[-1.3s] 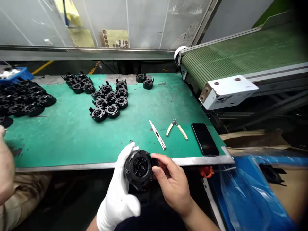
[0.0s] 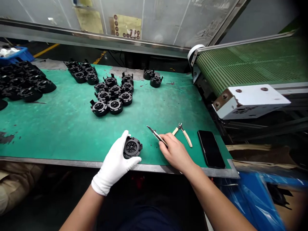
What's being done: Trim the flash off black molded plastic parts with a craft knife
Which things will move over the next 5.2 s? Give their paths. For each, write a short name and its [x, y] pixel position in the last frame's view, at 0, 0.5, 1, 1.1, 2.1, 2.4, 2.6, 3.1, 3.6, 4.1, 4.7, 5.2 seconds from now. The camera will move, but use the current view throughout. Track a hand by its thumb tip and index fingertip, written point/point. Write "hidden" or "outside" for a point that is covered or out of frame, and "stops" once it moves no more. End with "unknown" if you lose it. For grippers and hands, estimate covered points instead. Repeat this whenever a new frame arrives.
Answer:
round black plastic part: [132, 148] [132, 149] [118, 146] [119, 148] [124, 146] [125, 146] [126, 148] [123, 146] [126, 150] [112, 149] [119, 148] [122, 148]
white craft knife: [158, 137] [160, 145] [159, 147] [159, 146] [154, 151] [145, 150] [163, 133] [145, 144] [163, 122] [134, 147] [147, 144] [138, 148]
left hand: [139, 157]/[126, 132] [133, 156]/[130, 133] [116, 150]/[114, 128] [117, 150]/[118, 129] [128, 154]/[119, 131] [132, 153]/[122, 132] [130, 154]/[124, 132] [131, 156]/[115, 130] [126, 158]/[122, 133] [122, 156]/[107, 134] [122, 157]/[116, 132] [132, 154]/[120, 133]
right hand: [161, 141]/[157, 138] [162, 151]/[156, 144] [161, 152]/[156, 146] [161, 151]/[156, 146] [158, 156]/[151, 150] [150, 150]/[145, 143] [162, 137]/[159, 132] [148, 146]/[143, 141] [161, 125]/[159, 122] [137, 148]/[132, 144] [148, 147]/[142, 143] [140, 149]/[135, 144]

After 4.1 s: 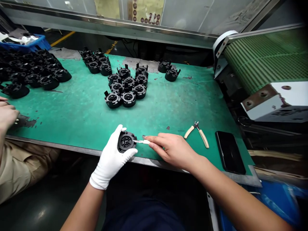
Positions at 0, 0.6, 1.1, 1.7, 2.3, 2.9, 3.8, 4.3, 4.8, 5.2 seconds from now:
round black plastic part: [127, 142] [134, 142] [136, 142] [136, 142] [135, 142] [138, 142] [142, 144] stops
white craft knife: [146, 142] [160, 141] [150, 143] [149, 143] [149, 144] [159, 142] [153, 142] [156, 139] [153, 149] [154, 148]
left hand: [136, 150]/[121, 126] [137, 152]/[131, 126] [146, 149]/[134, 127] [146, 149]/[134, 128] [145, 149]/[134, 127] [148, 153]/[139, 126] [153, 152]/[136, 128] stops
right hand: [152, 144]/[146, 139] [163, 144]/[157, 139] [155, 145]/[149, 140] [155, 146]/[149, 140] [153, 148]/[150, 142] [162, 147]/[156, 141] [157, 145]/[153, 142] [160, 142]/[160, 142] [157, 152]/[154, 154] [157, 152]/[154, 153]

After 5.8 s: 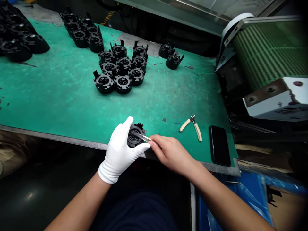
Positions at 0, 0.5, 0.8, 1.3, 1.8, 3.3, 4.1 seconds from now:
round black plastic part: [136, 135] [135, 135] [135, 135] [136, 135] [137, 135] [137, 136] [147, 140]
white craft knife: [147, 139] [147, 137] [148, 137] [156, 137] [162, 133] [148, 140] [160, 141]
left hand: [148, 145]/[131, 119] [147, 145]/[131, 119] [147, 145]/[131, 119] [148, 146]/[133, 121] [146, 141]/[135, 123] [148, 143]/[132, 121] [155, 152]/[141, 123]
right hand: [150, 143]/[150, 145] [151, 141]/[155, 145] [151, 141]/[157, 145] [159, 140]/[159, 145] [165, 137]/[158, 136] [154, 146]/[146, 142] [167, 146]/[160, 141]

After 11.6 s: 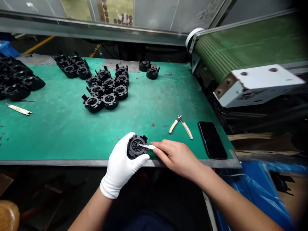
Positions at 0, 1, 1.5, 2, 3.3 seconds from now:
white craft knife: [151, 147] [156, 154] [157, 155] [157, 150] [154, 159]
left hand: [146, 155]/[132, 134] [150, 154]/[138, 138] [152, 152]/[139, 140] [143, 156]/[137, 130] [148, 158]/[132, 135]
right hand: [155, 150]/[151, 147] [161, 156]/[155, 151] [161, 158]/[157, 151] [163, 152]/[157, 148] [159, 164]/[151, 156]

